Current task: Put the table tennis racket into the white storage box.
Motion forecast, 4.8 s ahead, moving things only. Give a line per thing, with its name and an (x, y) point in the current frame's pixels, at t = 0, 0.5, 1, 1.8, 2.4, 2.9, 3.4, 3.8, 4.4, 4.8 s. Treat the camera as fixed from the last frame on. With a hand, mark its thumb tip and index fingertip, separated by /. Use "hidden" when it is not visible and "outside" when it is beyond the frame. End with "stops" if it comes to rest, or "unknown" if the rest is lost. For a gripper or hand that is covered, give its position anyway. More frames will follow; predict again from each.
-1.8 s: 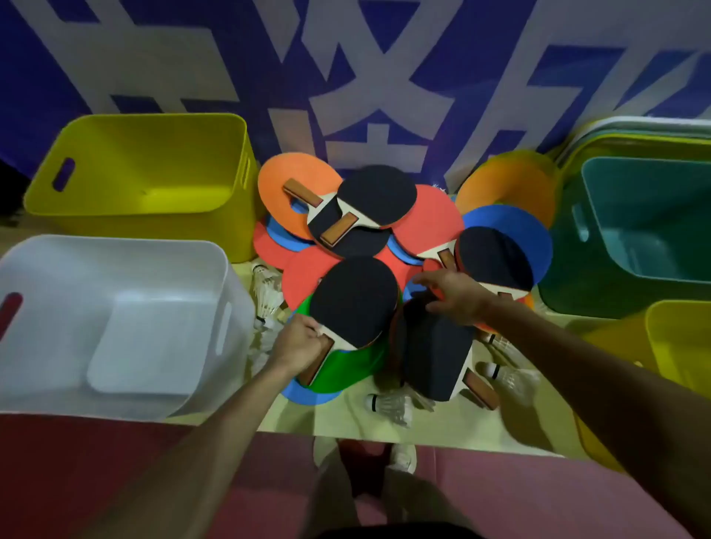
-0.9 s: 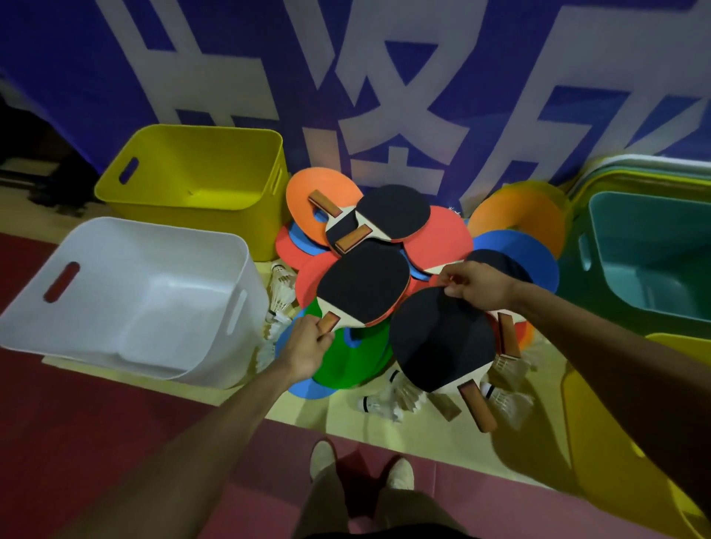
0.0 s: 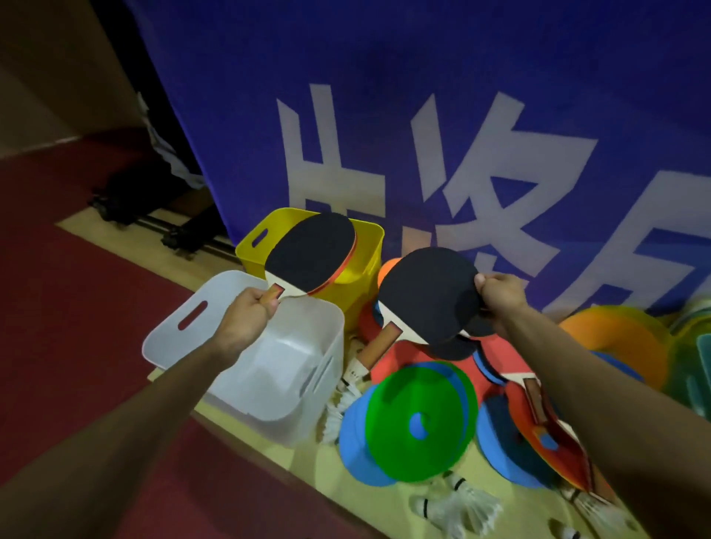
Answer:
black table tennis racket: (308, 257) (150, 258) (159, 297) (230, 336) (130, 338) stops
black table tennis racket: (425, 300) (375, 270) (350, 286) (326, 306) (287, 295) (265, 348) (279, 374) (275, 375) (283, 376) (283, 376)
left hand: (277, 289)/(276, 298) (197, 294)/(194, 304) (214, 315)/(213, 316) (254, 350)/(253, 347) (256, 325)/(256, 309) (221, 355)/(231, 333) (243, 377)/(247, 363) (251, 370)/(240, 368) (282, 306)/(293, 305) (352, 292)/(363, 292)
right hand: (476, 279)/(472, 287) (415, 275)/(413, 275) (386, 266)/(375, 271) (360, 288)/(350, 290) (323, 284)/(323, 281) (307, 299)/(308, 296) (308, 313)/(305, 312) (305, 320)/(304, 318) (327, 313)/(324, 312) (417, 331)/(408, 326)

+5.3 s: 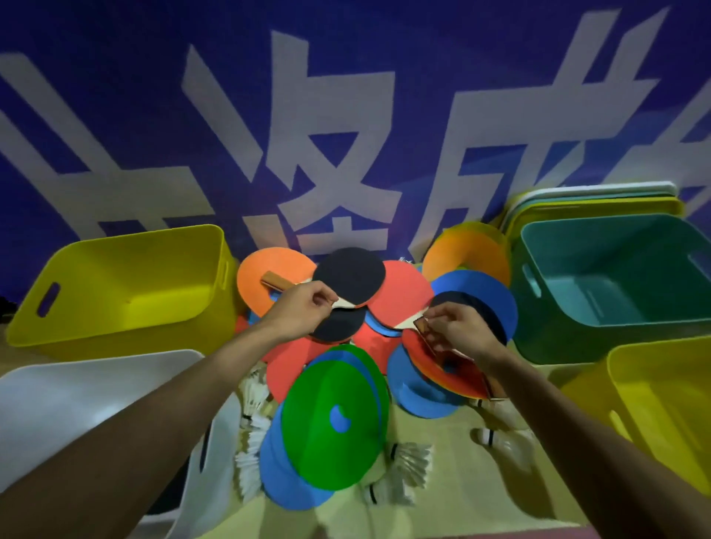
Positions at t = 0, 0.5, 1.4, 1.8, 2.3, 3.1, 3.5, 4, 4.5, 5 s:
black table tennis racket: (348, 277) (346, 279) (369, 282) (362, 277) (311, 254) (25, 397) (39, 446) (92, 466) (74, 496) (74, 496)
black table tennis racket: (472, 311) (472, 311) (466, 326) (467, 323) (418, 285) (209, 244) (165, 277) (147, 313) (147, 329) (81, 322)
left hand: (325, 303)/(336, 302) (325, 321)/(311, 311) (353, 306)/(331, 319) (339, 306)/(330, 323) (284, 288)/(275, 308) (26, 421)/(8, 432) (39, 460)/(15, 458) (92, 457)/(86, 443) (99, 444)/(109, 427) (42, 421)/(50, 395)
right hand: (429, 322)/(424, 323) (434, 328)/(433, 330) (473, 354)/(490, 351) (482, 353)/(497, 338) (437, 325)/(447, 308) (216, 314)/(224, 283) (191, 347)/(187, 309) (187, 357)/(183, 318) (194, 362)/(185, 328) (128, 374)/(134, 327)

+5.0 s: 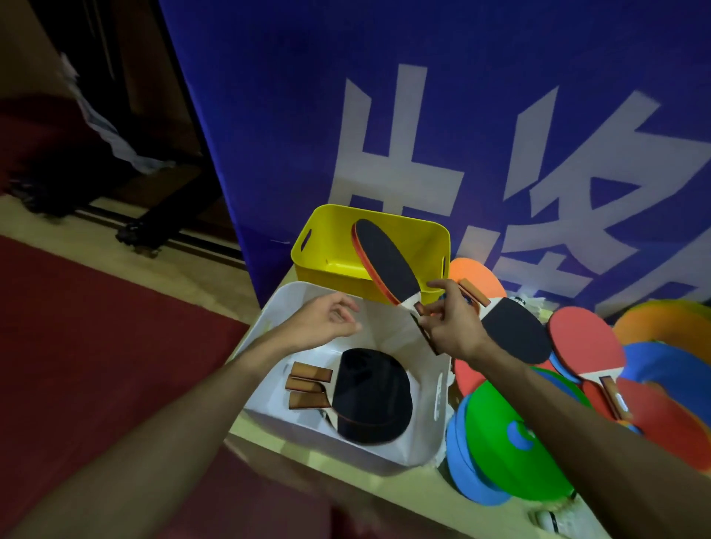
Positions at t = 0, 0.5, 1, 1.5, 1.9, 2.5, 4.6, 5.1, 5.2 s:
black table tennis racket: (388, 266) (361, 265) (371, 305) (366, 349) (356, 392) stops
black table tennis racket: (512, 328) (512, 328) (512, 328) (512, 328) (512, 328) (512, 328) (498, 335) (509, 324) (512, 321)
left hand: (364, 327)/(360, 310) (347, 272)/(347, 269) (351, 272)/(358, 278) (340, 291)/(344, 282) (318, 329)/(327, 325) (347, 333)/(357, 328) (475, 304)/(486, 302) unknown
right hand: (418, 318)/(428, 284) (387, 315)/(400, 283) (395, 270)/(392, 238) (396, 335)/(401, 323) (380, 372)/(386, 365) (390, 351)/(389, 344) (599, 362)/(596, 359) (606, 360)/(613, 367) (610, 359)/(614, 366)

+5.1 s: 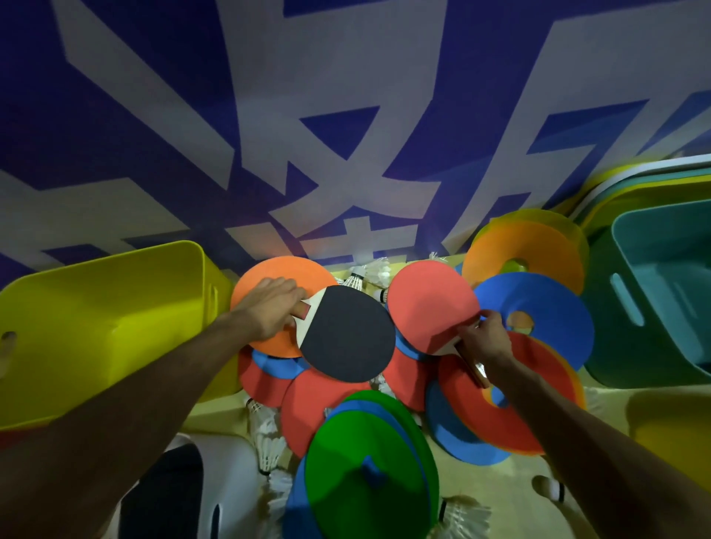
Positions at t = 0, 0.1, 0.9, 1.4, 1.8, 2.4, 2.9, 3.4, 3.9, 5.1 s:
black table tennis racket: (336, 345) (335, 348) (317, 393) outside outside outside outside stops
red table tennis racket: (434, 309) (434, 309) (449, 285) (301, 312) (165, 392) (162, 415) (127, 431) (55, 431) (34, 501) outside
right hand: (458, 321)/(471, 318) (460, 319)/(471, 318) (484, 317)/(498, 334) (351, 357)/(359, 365) (226, 419)/(209, 441) (200, 453)/(195, 441) (172, 467)/(154, 478) (107, 499)/(92, 479) (19, 480)/(74, 411) outside/(107, 513)

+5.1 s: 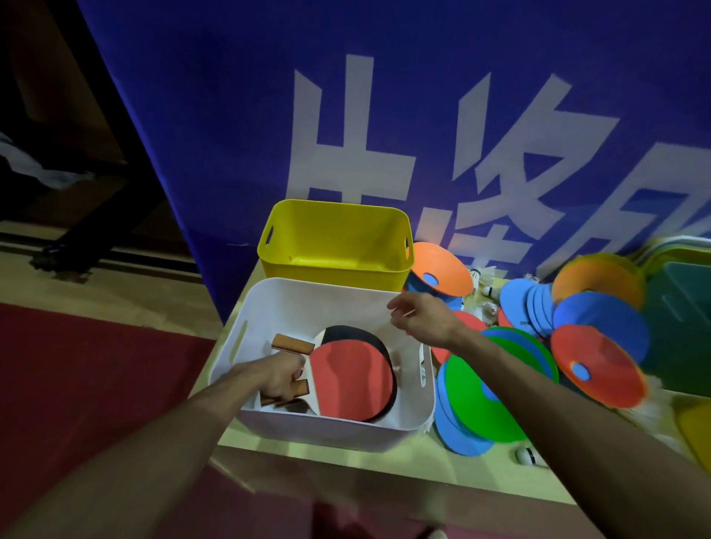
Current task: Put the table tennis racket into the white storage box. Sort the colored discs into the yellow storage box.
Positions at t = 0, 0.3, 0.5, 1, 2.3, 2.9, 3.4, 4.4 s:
green disc cone: (493, 392) (493, 392) (493, 392) (493, 392) (504, 385) (540, 359) (559, 321) (541, 264)
blue disc cone: (530, 355) (530, 355) (530, 355) (530, 355) (530, 355) (530, 355) (544, 362) (515, 282)
left hand: (293, 395)/(291, 384) (302, 364)/(314, 354) (323, 342)/(330, 329) (409, 298)/(421, 292) (503, 340)/(511, 338) (497, 367)/(506, 367) (511, 359)/(505, 358) (488, 262)/(486, 255)
right hand: (395, 317)/(388, 307) (392, 311)/(384, 304) (395, 309)/(385, 303) (482, 323)/(473, 316) (543, 352)/(547, 340) (594, 327)/(590, 335) (625, 328)/(619, 337) (595, 295)/(597, 292)

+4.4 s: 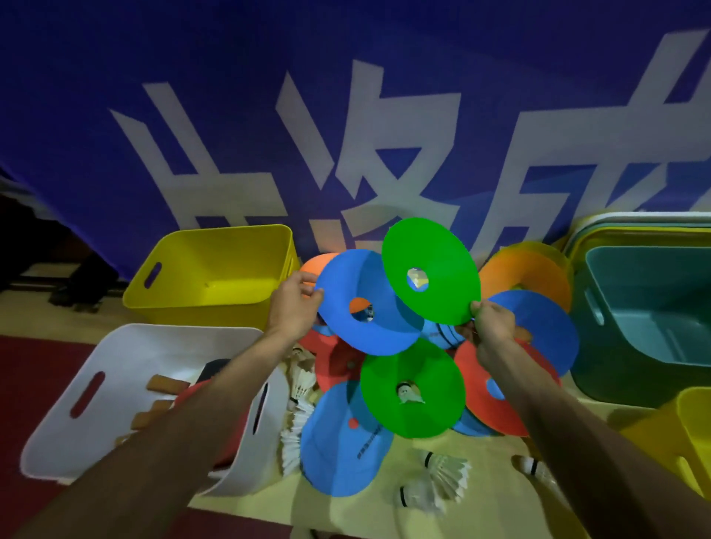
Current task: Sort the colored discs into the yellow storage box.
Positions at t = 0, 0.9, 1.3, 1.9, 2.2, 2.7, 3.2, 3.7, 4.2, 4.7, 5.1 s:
green disc cone: (430, 270) (279, 239) (271, 252) (232, 293) stops
blue disc cone: (367, 303) (231, 266) (228, 293) (239, 276) stops
green disc cone: (412, 388) (412, 388) (412, 388) (412, 388) (412, 388) (412, 388) (412, 388) (411, 389) (446, 352) (433, 319) (426, 316)
left hand: (320, 288)/(318, 281) (186, 268)/(189, 261) (185, 278)/(191, 267) (132, 264)/(141, 257) (149, 266)/(156, 257) (226, 280)/(234, 271) (315, 317)/(325, 314) (336, 364)/(346, 360) (333, 386)/(341, 379) (334, 318)/(330, 322) (331, 311)/(327, 318)
right hand: (471, 307)/(466, 305) (286, 260)/(282, 256) (269, 261)/(272, 257) (236, 270)/(238, 267) (258, 269)/(252, 264) (335, 281)/(330, 274) (427, 342)/(428, 341) (456, 387)/(459, 390) (495, 372)/(490, 373) (471, 353)/(471, 352) (461, 340)/(460, 338)

